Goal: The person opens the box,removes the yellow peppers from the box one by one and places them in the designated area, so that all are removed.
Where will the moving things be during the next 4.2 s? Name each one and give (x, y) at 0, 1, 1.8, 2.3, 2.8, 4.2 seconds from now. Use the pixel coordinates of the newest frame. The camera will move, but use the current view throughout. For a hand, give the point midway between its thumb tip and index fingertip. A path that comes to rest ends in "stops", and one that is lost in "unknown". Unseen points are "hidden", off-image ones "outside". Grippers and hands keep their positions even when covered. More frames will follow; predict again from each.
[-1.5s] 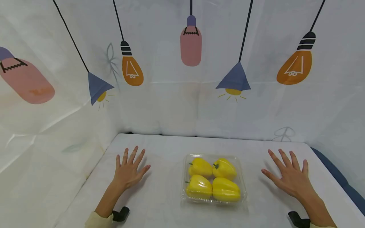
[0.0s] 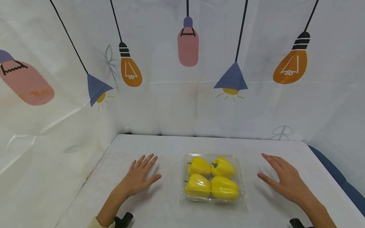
left hand: (158, 168) (169, 179) (177, 187) (180, 189) stops
right hand: (263, 166) (256, 176) (251, 185) (248, 189) (247, 190) (244, 191)

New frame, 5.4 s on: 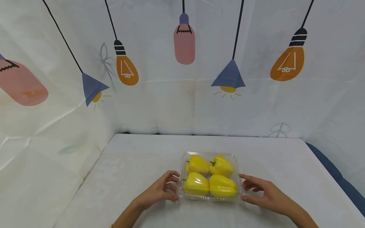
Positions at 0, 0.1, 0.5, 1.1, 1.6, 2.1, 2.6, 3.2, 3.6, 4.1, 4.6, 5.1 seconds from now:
right hand: (242, 189) (242, 189) (242, 189) (242, 188) (243, 189) (243, 189) (243, 189) (243, 188) (243, 191) (243, 193) (243, 196) (244, 198)

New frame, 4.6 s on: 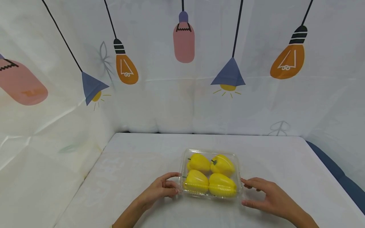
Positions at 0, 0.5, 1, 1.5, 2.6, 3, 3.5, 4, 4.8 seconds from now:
clear plastic clamshell box: (211, 174) (211, 174) (211, 175) (210, 174) (211, 173) (211, 173) (211, 172) (211, 171) (211, 167)
right hand: (243, 194) (244, 196) (244, 198) (246, 205) (246, 197) (247, 195) (251, 180) (250, 163) (246, 140)

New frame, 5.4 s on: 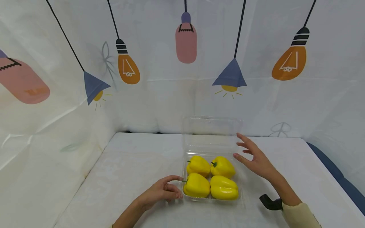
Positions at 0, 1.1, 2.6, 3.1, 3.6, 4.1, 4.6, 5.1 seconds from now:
right hand: (238, 146) (235, 151) (235, 156) (233, 156) (237, 156) (239, 164) (241, 170) (242, 177)

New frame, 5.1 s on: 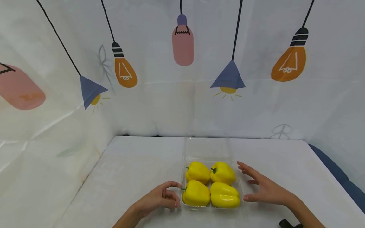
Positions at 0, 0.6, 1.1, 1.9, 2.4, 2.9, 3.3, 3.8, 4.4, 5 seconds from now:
left hand: (180, 198) (180, 198) (179, 199) (179, 198) (178, 198) (176, 191) (179, 188) (182, 188) (188, 191) (190, 193)

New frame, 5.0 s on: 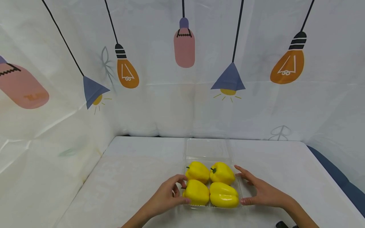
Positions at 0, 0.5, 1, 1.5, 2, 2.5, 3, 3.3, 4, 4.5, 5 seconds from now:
left hand: (190, 192) (192, 192) (193, 193) (193, 193) (193, 193) (192, 194) (191, 193) (190, 191) (187, 188) (188, 188) (184, 187)

